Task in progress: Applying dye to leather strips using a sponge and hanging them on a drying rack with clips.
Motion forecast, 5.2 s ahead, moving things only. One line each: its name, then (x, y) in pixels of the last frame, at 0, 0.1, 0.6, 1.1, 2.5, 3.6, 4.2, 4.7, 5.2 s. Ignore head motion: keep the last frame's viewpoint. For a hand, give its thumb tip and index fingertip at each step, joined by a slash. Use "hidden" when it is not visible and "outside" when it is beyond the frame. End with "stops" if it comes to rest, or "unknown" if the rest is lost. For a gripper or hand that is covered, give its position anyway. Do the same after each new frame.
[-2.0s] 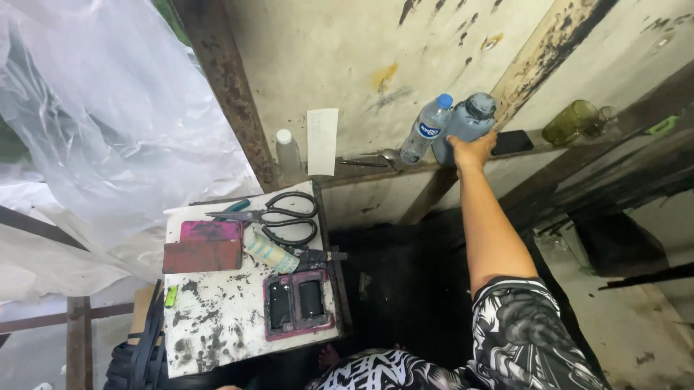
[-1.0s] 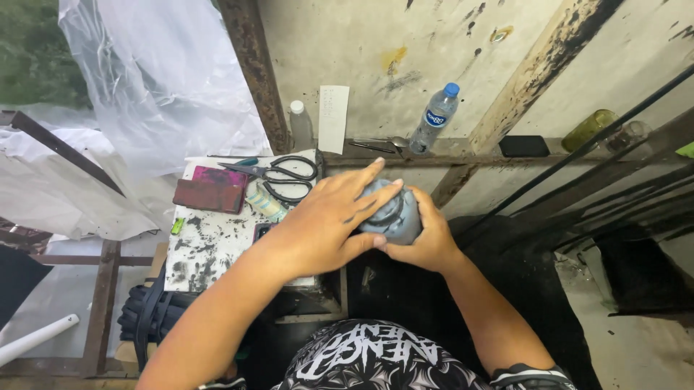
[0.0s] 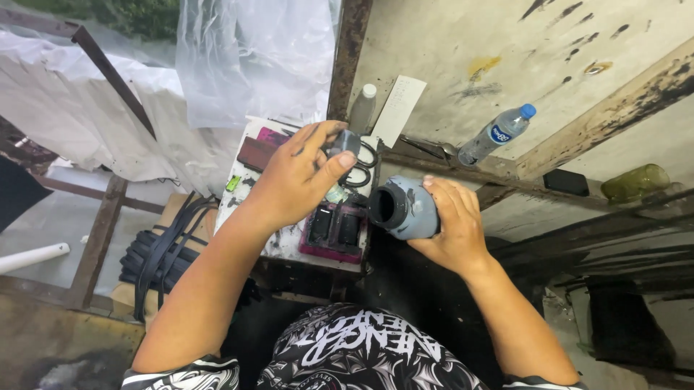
grey-blue plastic dye bottle: (408, 209) (411, 207) (397, 192) (390, 186) (385, 185) (388, 178) (389, 175) (390, 176) (387, 181)
dye-stained grey bottle cap: (345, 145) (321, 152) (274, 194) (270, 199) (276, 197) stops
left hand: (351, 160)/(342, 129) (322, 163)/(318, 134) (283, 211)/(280, 178) (283, 216)/(282, 183) (288, 212)/(288, 179) stops
right hand: (406, 228)/(423, 186) (402, 224)/(415, 184) (386, 213)/(370, 186) (380, 205)/(360, 191) (373, 204)/(356, 192) (375, 196)/(360, 182) (379, 193)/(358, 178) (378, 193)/(360, 179) (376, 201)/(357, 185)

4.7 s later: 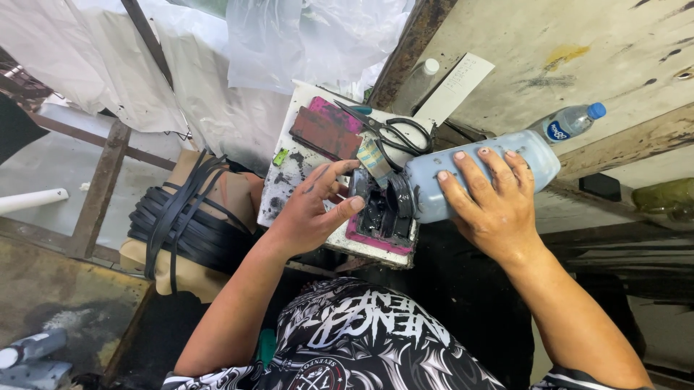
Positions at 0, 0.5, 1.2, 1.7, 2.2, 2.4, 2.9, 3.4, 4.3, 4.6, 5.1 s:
grey-blue plastic dye bottle: (477, 178) (472, 184) (470, 185) (463, 181) (439, 195) (447, 196) (439, 201) (436, 206) stops
dye-stained grey bottle cap: (359, 185) (360, 185) (360, 186) (366, 186) (375, 185) (379, 185) (381, 188) (383, 185) (383, 189) (379, 186) (388, 187)
left hand: (357, 201)/(354, 163) (360, 201)/(357, 161) (359, 201)/(356, 163) (365, 205)/(361, 162) (376, 208)/(371, 162) (381, 207)/(375, 161) (390, 217)/(377, 163) (393, 209)/(380, 181) (385, 204)/(399, 205) (381, 203)/(393, 200) (392, 202)/(396, 181)
right hand: (452, 192)/(440, 176) (447, 200)/(436, 182) (445, 201)/(433, 186) (447, 196)/(445, 165) (441, 224)/(453, 172) (441, 230)/(460, 171) (431, 239)/(453, 175) (425, 242)/(449, 180) stops

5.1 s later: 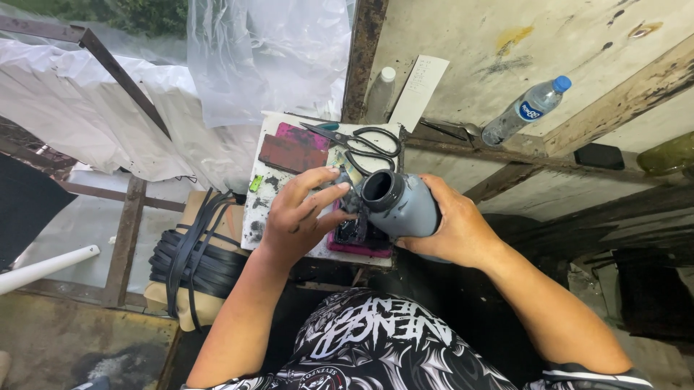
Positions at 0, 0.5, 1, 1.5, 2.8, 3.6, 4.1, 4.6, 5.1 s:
grey-blue plastic dye bottle: (403, 207) (401, 211) (400, 210) (402, 210) (414, 194) (548, 154) (552, 129) (551, 126) (549, 122)
dye-stained grey bottle cap: (344, 193) (348, 190) (342, 191) (360, 199) (403, 186) (582, 121) (584, 108) (581, 106) (588, 99)
left hand: (352, 207)/(349, 186) (360, 206)/(344, 177) (353, 208)/(335, 177) (371, 218)/(367, 167) (398, 204)/(414, 157) (301, 237)/(296, 192) (285, 247)/(283, 229) (288, 249)/(277, 232) (294, 254)/(272, 227)
right hand: (399, 243)/(412, 178) (396, 247)/(409, 183) (396, 246)/(410, 183) (396, 245)/(407, 181) (412, 233)/(430, 168) (538, 154)/(589, 143) (540, 121)/(592, 130) (520, 140)/(569, 143) (511, 144)/(555, 149)

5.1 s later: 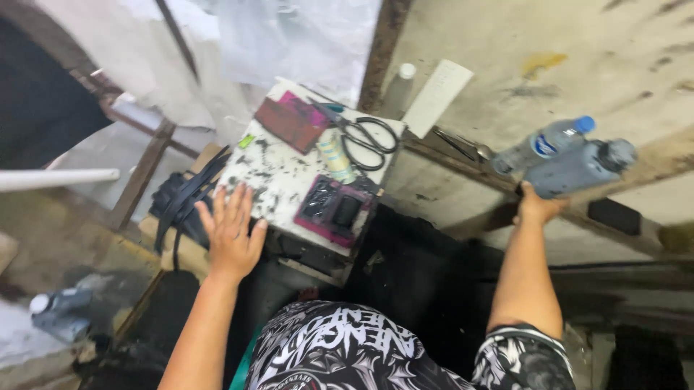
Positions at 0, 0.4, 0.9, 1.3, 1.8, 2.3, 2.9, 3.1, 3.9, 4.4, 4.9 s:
left hand: (265, 221)/(251, 189) (270, 227)/(252, 192) (273, 229)/(253, 192) (314, 236)/(275, 185) (337, 216)/(301, 171) (313, 205)/(321, 201) (202, 231)/(195, 216) (212, 255)/(212, 244) (259, 224)/(264, 213) (209, 219)/(203, 214) (193, 234)/(190, 236)
right hand: (525, 181)/(571, 198) (529, 185)/(563, 192) (534, 177)/(574, 191) (452, 192)/(471, 180) (334, 229)/(357, 185) (339, 234)/(356, 189) (440, 201)/(453, 191) (423, 235)/(427, 227) (360, 268)/(360, 269) (334, 297)/(341, 301) (318, 309)/(328, 309)

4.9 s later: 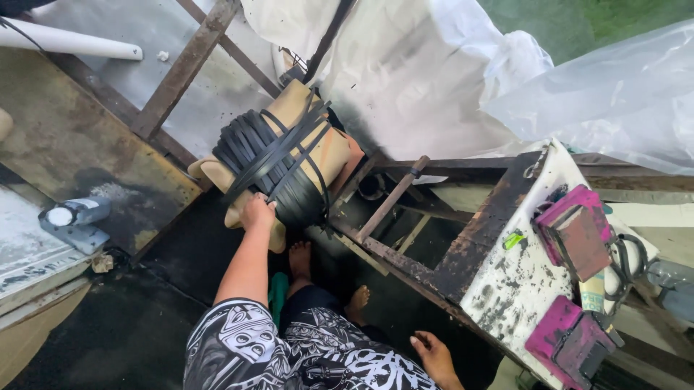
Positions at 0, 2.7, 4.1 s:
long black leather strip: (271, 186) (436, 364) outside
left hand: (273, 202)/(265, 201) outside outside/(484, 388)
right hand: (413, 338)/(415, 333) (471, 379)/(469, 361) outside

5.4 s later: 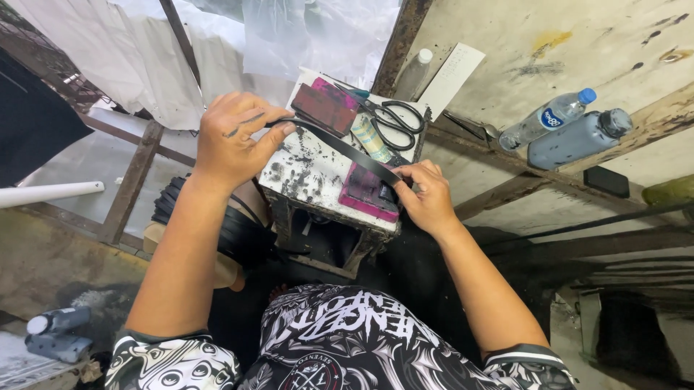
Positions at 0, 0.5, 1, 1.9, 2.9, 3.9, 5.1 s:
long black leather strip: (325, 136) (303, 133) (289, 131) (298, 156) (304, 158) (384, 185) (414, 195)
left hand: (292, 120)/(290, 118) (258, 115)/(256, 110) (235, 109)/(232, 104) (366, 176)/(364, 173) (379, 181)/(379, 175) stops
right hand: (392, 179)/(393, 174) (390, 184)/(391, 177) (387, 184)/(386, 179) (388, 186)/(388, 188) (408, 192)/(409, 193) (489, 228)/(487, 229) (609, 289)/(608, 279)

